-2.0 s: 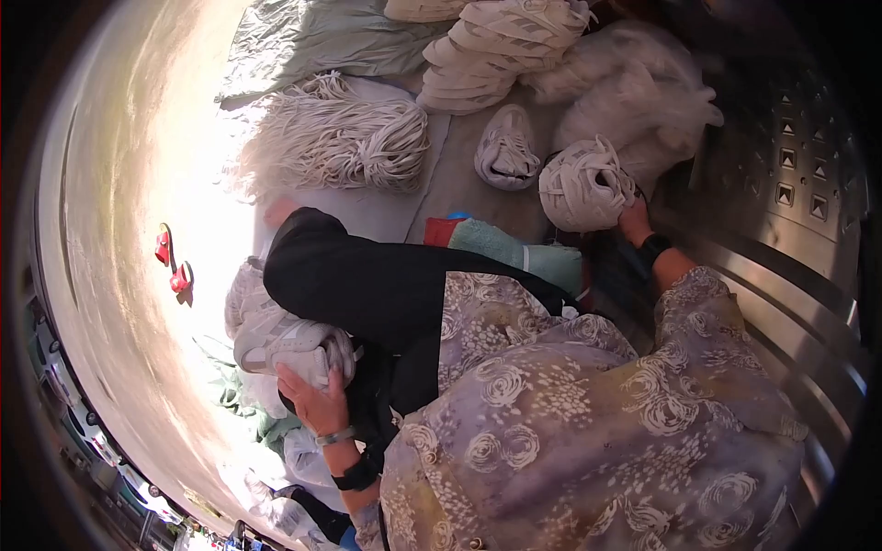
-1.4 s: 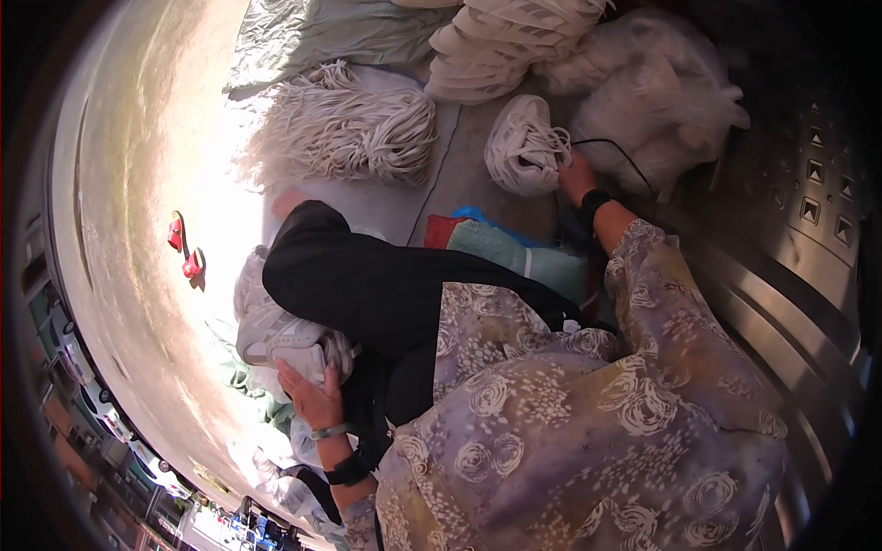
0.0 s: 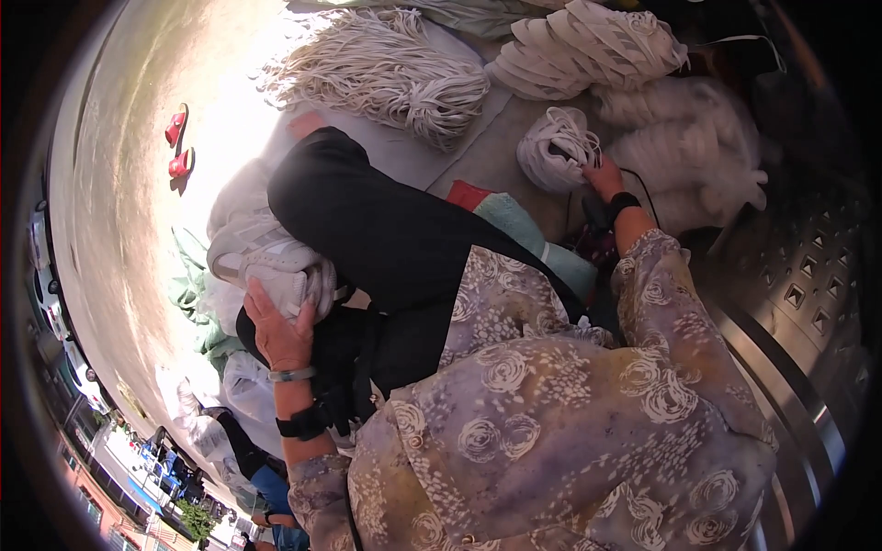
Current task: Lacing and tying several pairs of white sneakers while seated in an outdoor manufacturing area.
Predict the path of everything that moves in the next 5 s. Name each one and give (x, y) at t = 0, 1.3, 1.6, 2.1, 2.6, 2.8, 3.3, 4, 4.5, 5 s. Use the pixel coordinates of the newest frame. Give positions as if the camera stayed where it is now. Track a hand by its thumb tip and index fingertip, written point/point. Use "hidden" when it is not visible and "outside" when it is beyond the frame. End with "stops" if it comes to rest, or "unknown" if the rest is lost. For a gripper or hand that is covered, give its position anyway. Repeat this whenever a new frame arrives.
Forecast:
stack of white sneaker uppers with grey trim: (273, 264) (274, 269) (261, 264) (270, 263) (284, 255) (293, 265) (314, 262) (328, 264) (320, 263) (326, 257)
left hand: (308, 303)/(249, 277) (322, 303)/(258, 284) (294, 304)/(243, 274) (311, 300)/(252, 265) (342, 286)/(274, 256) (350, 304)/(284, 268) (371, 334)/(289, 300) (354, 337)/(287, 306) (363, 342)/(295, 295) (373, 329)/(297, 287)
right hand: (580, 166)/(586, 158) (558, 171)/(577, 139) (574, 164)/(586, 137) (522, 106)/(517, 86) (488, 84)/(483, 75) (386, 110)/(378, 107) (264, 190)/(279, 178) (284, 197)/(297, 185) (273, 190)/(277, 191) (261, 204)/(281, 173)

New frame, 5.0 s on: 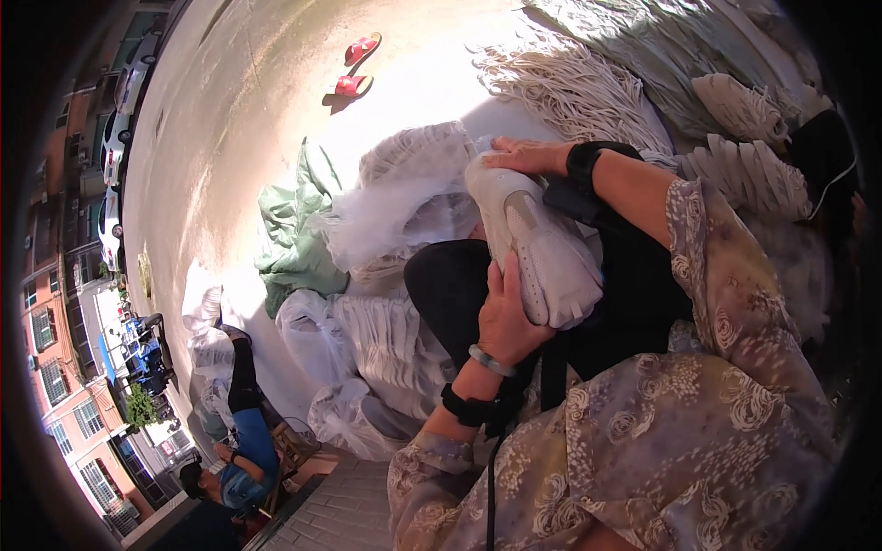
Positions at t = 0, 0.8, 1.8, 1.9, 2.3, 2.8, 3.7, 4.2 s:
stack of white sneaker uppers with grey trim: (535, 240) (524, 231) (516, 242) (516, 241) (514, 242) (520, 241) (516, 232) (516, 232)
flat white shoelace: hidden hidden hidden hidden (641, 175) (690, 168) (766, 316) (476, 20)
left hand: (550, 321)/(505, 251) (546, 307)/(498, 248) (533, 331)/(499, 275) (532, 332)/(497, 276) (532, 337)/(497, 279) (537, 334)/(499, 271) (672, 362)/(671, 279) (607, 294)/(608, 279)
right hand: (482, 162)/(495, 148) (585, 292)/(561, 231) (642, 175)/(636, 173) (646, 179)/(641, 176) (644, 183)/(642, 180) (693, 176)/(693, 172) (805, 267)/(787, 260) (501, 99)/(495, 101)

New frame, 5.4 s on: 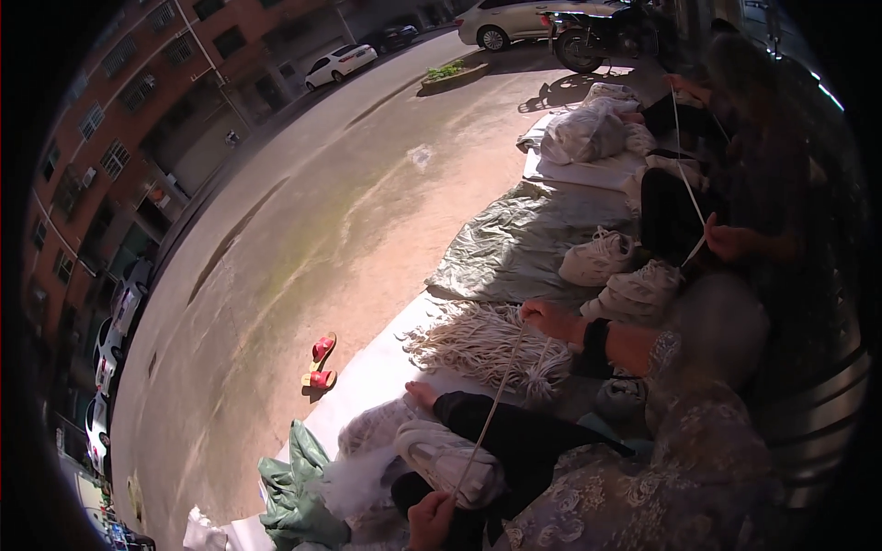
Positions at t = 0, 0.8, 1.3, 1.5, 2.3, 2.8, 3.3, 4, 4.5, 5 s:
flat white shoelace: (487, 424) (470, 470) (457, 469) (438, 457) (442, 458) (441, 462) (446, 458) (441, 461) stops
left hand: (455, 497)/(458, 496) (475, 484)/(470, 478) (460, 478)/(453, 475) (445, 474)/(435, 471) (449, 472)/(435, 471) (449, 472)/(435, 470) (454, 471)/(439, 465) (449, 470)/(438, 470) stops
right hand: (527, 320)/(526, 319) (472, 482)/(470, 477) (465, 467)/(461, 470) (451, 449)/(450, 450) (453, 447)/(458, 447) (451, 449)/(456, 446) (457, 454)/(459, 451) (449, 454)/(443, 452) stops

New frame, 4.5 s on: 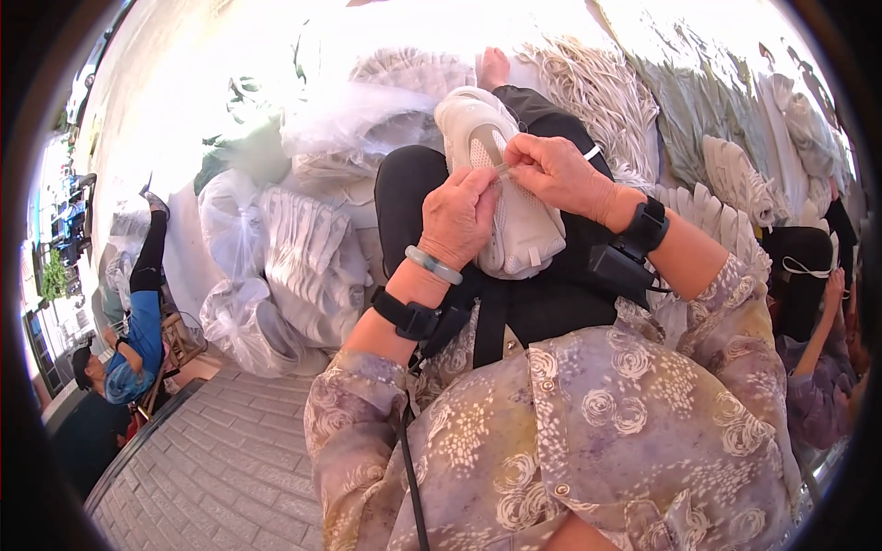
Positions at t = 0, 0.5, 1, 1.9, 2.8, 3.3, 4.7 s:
flat white shoelace: (502, 168) (498, 168) (462, 198) (473, 182) (504, 258) (530, 275) (496, 178)
left hand: (493, 189)/(494, 176) (487, 185)/(485, 182) (294, 285)/(294, 289) (217, 230)/(216, 226) (48, 314)/(40, 304) unknown
right hand: (522, 169)/(517, 164) (518, 173)/(515, 173) (553, 173)/(534, 155) (645, 141)/(645, 131) (821, 132)/(820, 113) (806, 149)/(805, 137) (614, 185)/(618, 201)

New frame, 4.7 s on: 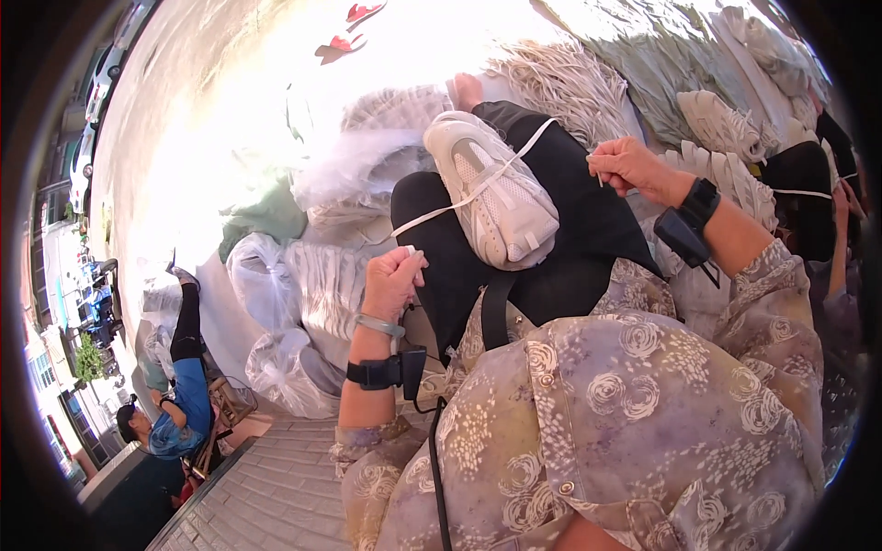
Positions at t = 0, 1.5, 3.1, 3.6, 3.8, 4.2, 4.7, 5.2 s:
flat white shoelace: (482, 185) (475, 183) (467, 178) (467, 174) (466, 172) stops
left hand: (421, 256)/(423, 268) (450, 210)/(448, 201) (459, 191)/(461, 201) (463, 185)/(459, 186) (465, 187)/(461, 188) (478, 207)/(452, 194) (484, 220)/(459, 202) (470, 215)/(454, 212)
right hand: (589, 161)/(597, 174) (498, 169)/(498, 167) (498, 218)/(487, 185) (493, 203)/(482, 175) (493, 200)/(483, 173) (493, 194)/(483, 173) (491, 198)/(480, 175) (483, 206)/(473, 180)

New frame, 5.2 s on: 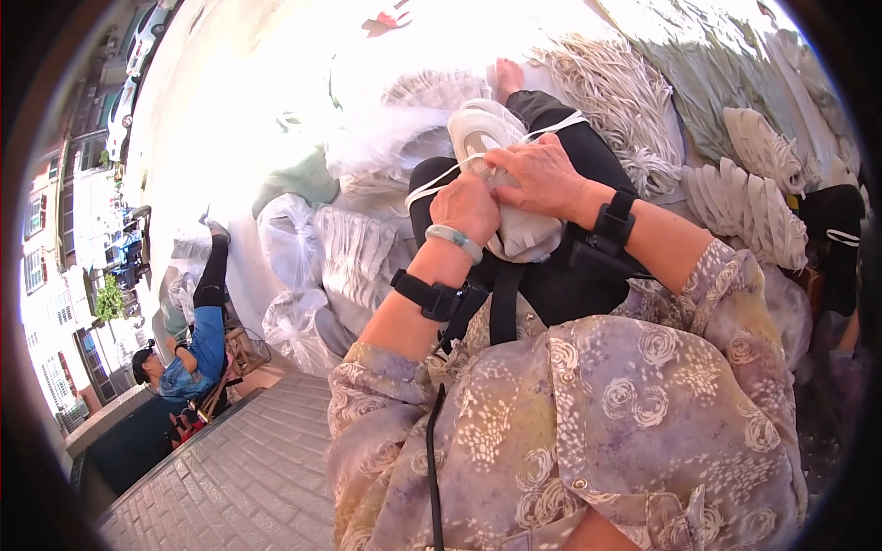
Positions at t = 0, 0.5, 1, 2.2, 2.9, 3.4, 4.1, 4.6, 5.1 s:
flat white shoelace: (482, 157) (483, 156) (484, 154) (497, 153) (513, 170) (520, 167) (511, 168) (501, 179) (518, 171)
left hand: (489, 200)/(475, 195) (490, 203)/(481, 192) (489, 202)/(476, 194) (490, 187)/(504, 181) (486, 199)/(471, 195) (489, 182)/(489, 169) (471, 178)/(469, 171) (439, 154)/(439, 146) (502, 196)/(492, 183)
right hand: (500, 192)/(494, 166) (496, 195)/(506, 169) (500, 191)/(506, 165) (510, 184)/(514, 173) (672, 211)/(682, 218) (659, 212)/(670, 216) (555, 193)/(564, 184) (606, 260)/(623, 253) (712, 305)/(720, 304)

